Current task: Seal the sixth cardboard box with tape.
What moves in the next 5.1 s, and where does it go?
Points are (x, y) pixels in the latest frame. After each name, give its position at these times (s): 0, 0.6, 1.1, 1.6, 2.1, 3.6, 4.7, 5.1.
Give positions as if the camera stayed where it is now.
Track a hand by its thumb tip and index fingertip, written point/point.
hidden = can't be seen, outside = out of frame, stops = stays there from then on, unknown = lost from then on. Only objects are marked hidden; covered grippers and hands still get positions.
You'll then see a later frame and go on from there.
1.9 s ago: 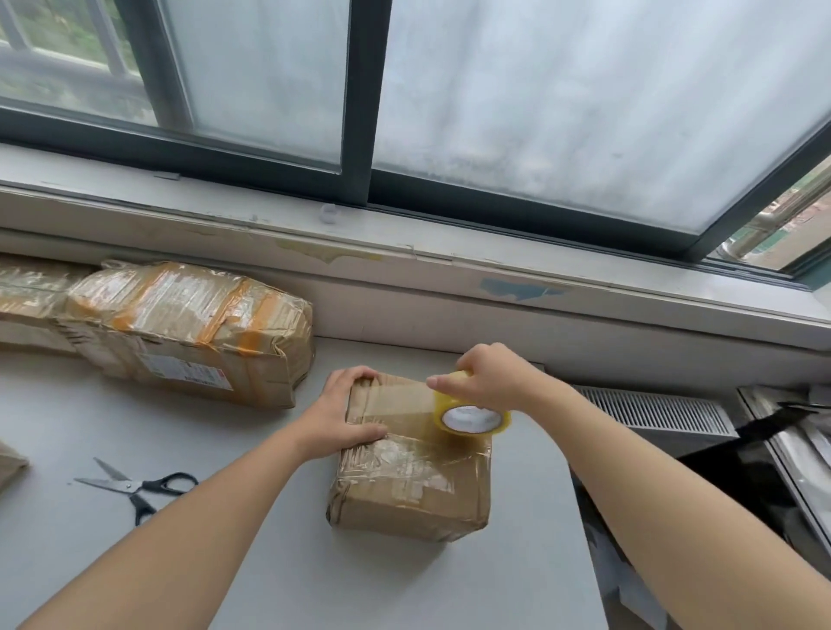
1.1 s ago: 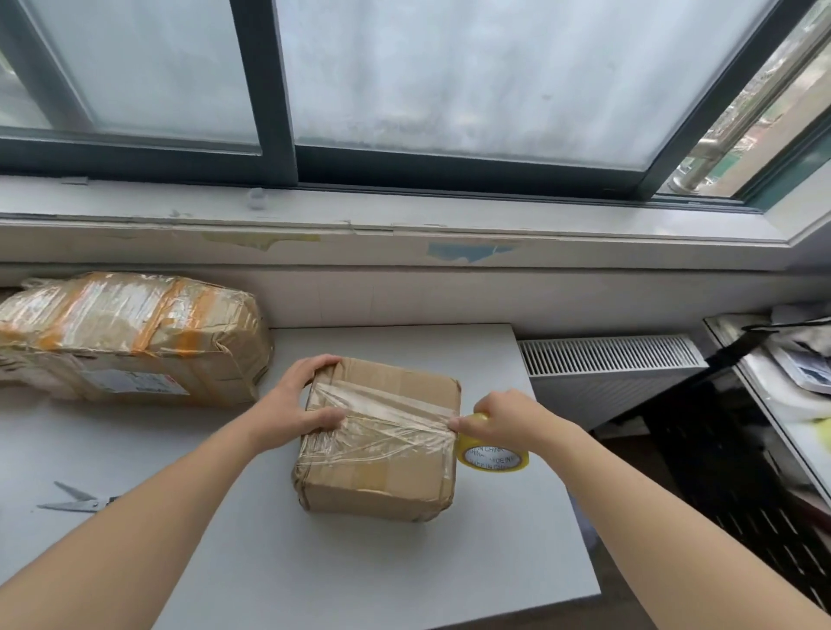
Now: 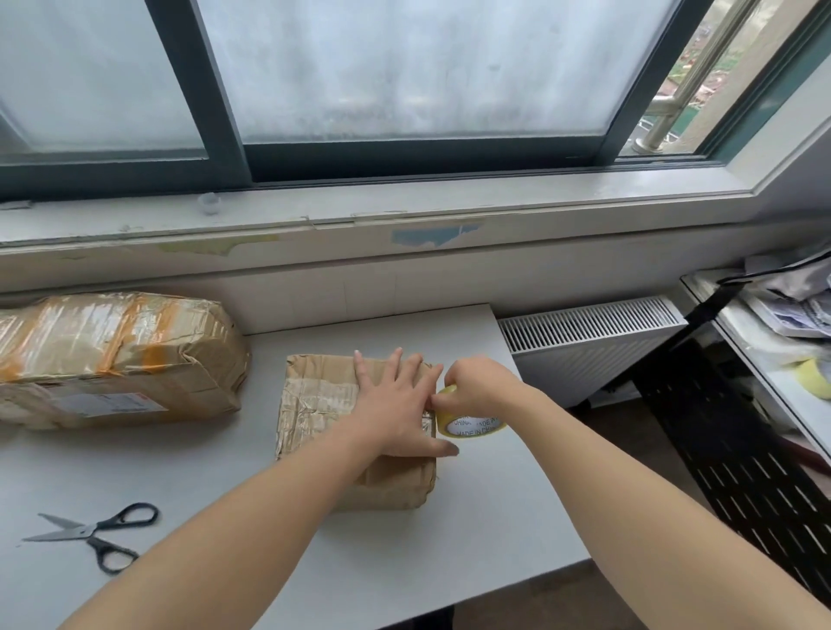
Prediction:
small taped cardboard box: (353, 429) (347, 429) (319, 419) (331, 413) (332, 411) (367, 400) (388, 392) (388, 391)
yellowish roll of packing tape: (470, 418) (357, 351) (377, 383) (442, 379) (450, 391) (317, 403) (489, 352) (486, 361)
left hand: (455, 448)/(439, 362) (367, 391)/(342, 314) (304, 427)/(283, 351) (307, 425)/(292, 348) (308, 416)/(295, 347) (348, 449)/(306, 363) (357, 422)/(328, 343) (357, 423)/(329, 344)
right hand: (431, 396)/(459, 405) (293, 320)/(340, 331) (314, 361)/(365, 363) (377, 354)/(430, 361) (391, 379)/(441, 376) (262, 385)/(300, 385) (443, 346)/(487, 338) (442, 353)/(487, 344)

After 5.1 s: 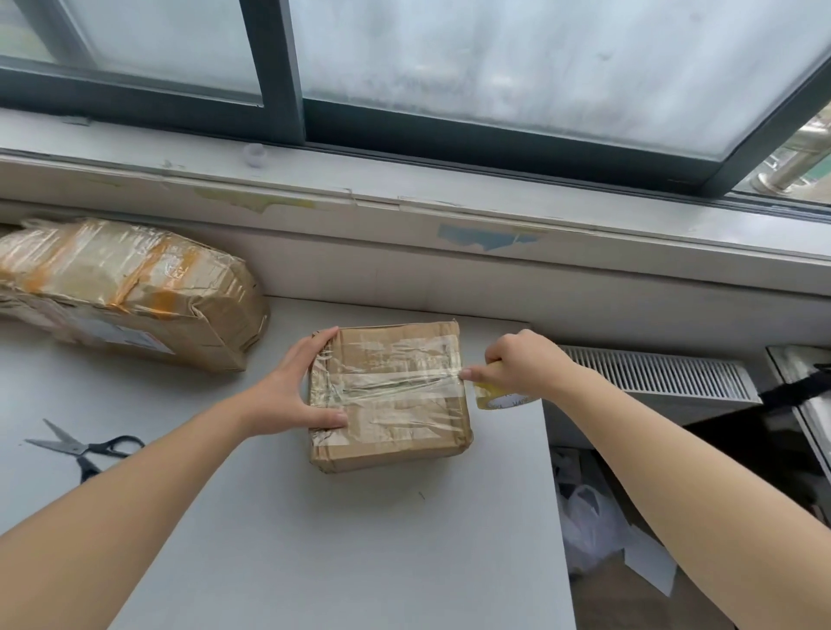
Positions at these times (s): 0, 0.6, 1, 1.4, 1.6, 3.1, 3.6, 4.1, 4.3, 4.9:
small taped cardboard box: (390, 396) (393, 397) (388, 392) (370, 395) (368, 396) (358, 398) (321, 385) (301, 384) stops
yellowish roll of packing tape: (506, 392) (491, 407) (490, 406) (467, 413) (466, 414) (466, 412) (415, 435) stops
black-handled scissors: (81, 449) (81, 449) (81, 449) (81, 449) (81, 449) (81, 449) (81, 449) (78, 449) (78, 449) (209, 418)
left hand: (348, 422)/(341, 330) (389, 365)/(365, 313) (443, 360)/(427, 315) (409, 440)/(408, 333) (405, 445)/(411, 333) (447, 442)/(417, 371) (287, 408)/(289, 374) (123, 448)/(120, 458) (120, 444)/(115, 451) (194, 454)/(195, 449)
right hand: (460, 370)/(513, 374) (458, 370)/(491, 390) (456, 370)/(489, 392) (433, 377)/(469, 399) (431, 376)/(467, 400) (423, 378)/(462, 405) (382, 393)/(415, 416) (384, 377)/(410, 406) (382, 371)/(410, 403) (380, 369)/(405, 404)

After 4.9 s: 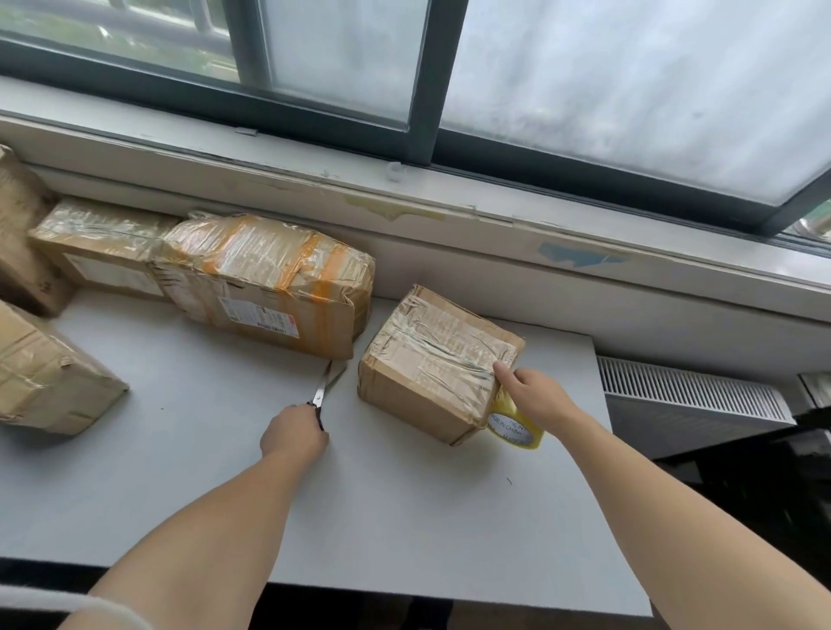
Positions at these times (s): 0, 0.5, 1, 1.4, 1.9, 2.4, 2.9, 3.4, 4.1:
small taped cardboard box: (439, 365) (439, 365) (439, 365) (439, 365) (439, 365) (458, 376) (434, 356) (429, 365) (407, 389)
yellowish roll of packing tape: (515, 421) (515, 422) (514, 424) (516, 425) (544, 439) (563, 442) (516, 420) (457, 455) (416, 496)
black-handled scissors: (318, 400) (320, 409) (317, 395) (313, 355) (583, 362) (612, 402) (622, 426) (579, 431) (485, 460)
left hand: (314, 429)/(312, 426) (313, 440)/(301, 428) (323, 398)/(301, 411) (309, 355)/(294, 360) (575, 370)/(575, 377) (540, 400)/(538, 423) (512, 401)/(466, 401) (464, 451)/(446, 418) (423, 469)/(400, 446)
right hand: (495, 362)/(507, 396) (500, 363)/(508, 400) (495, 355)/(514, 393) (512, 345)/(517, 355) (559, 369)/(550, 386) (596, 420)/(598, 436) (596, 431)/(618, 441) (565, 438)/(572, 435) (477, 458)/(495, 457)

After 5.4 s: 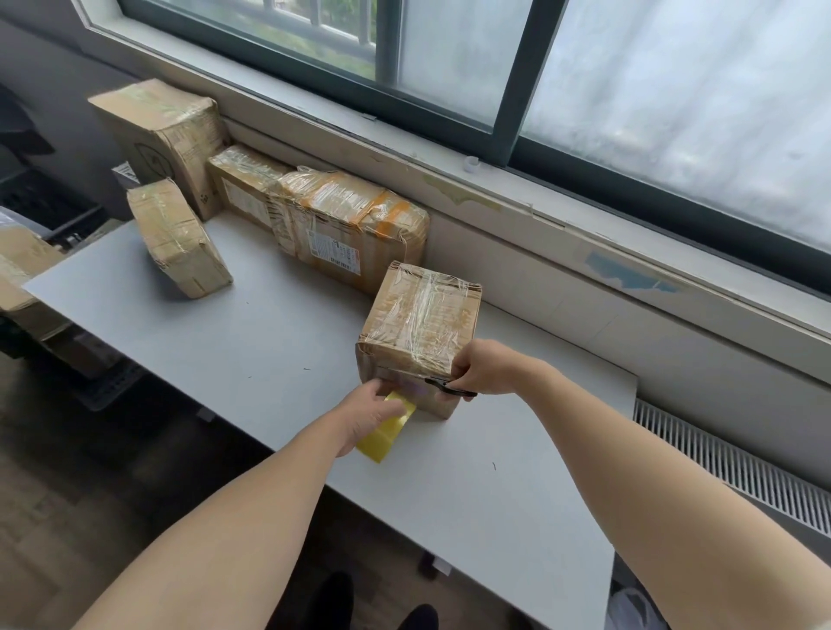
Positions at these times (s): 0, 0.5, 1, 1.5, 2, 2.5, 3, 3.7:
small taped cardboard box: (418, 335) (421, 351) (421, 340) (421, 340) (422, 333) (451, 334) stops
yellowish roll of packing tape: (386, 427) (382, 455) (391, 444) (387, 445) (330, 447) (357, 396) (371, 394) (358, 377)
black-handled scissors: (431, 382) (447, 423) (493, 444) (469, 440) stops
left hand: (405, 412)/(405, 393) (407, 438)/(413, 425) (417, 423)/(420, 417) (410, 410)/(415, 412) (355, 407)/(361, 412) (360, 381)/(365, 366) (385, 370)/(374, 367) (358, 367)/(352, 345)
right hand: (436, 396)/(462, 394) (455, 456)/(477, 443) (508, 471)/(527, 460) (470, 344)/(483, 355) (402, 373)/(420, 350) (459, 370)/(475, 355) (460, 370)/(474, 360) (459, 361)/(470, 345)

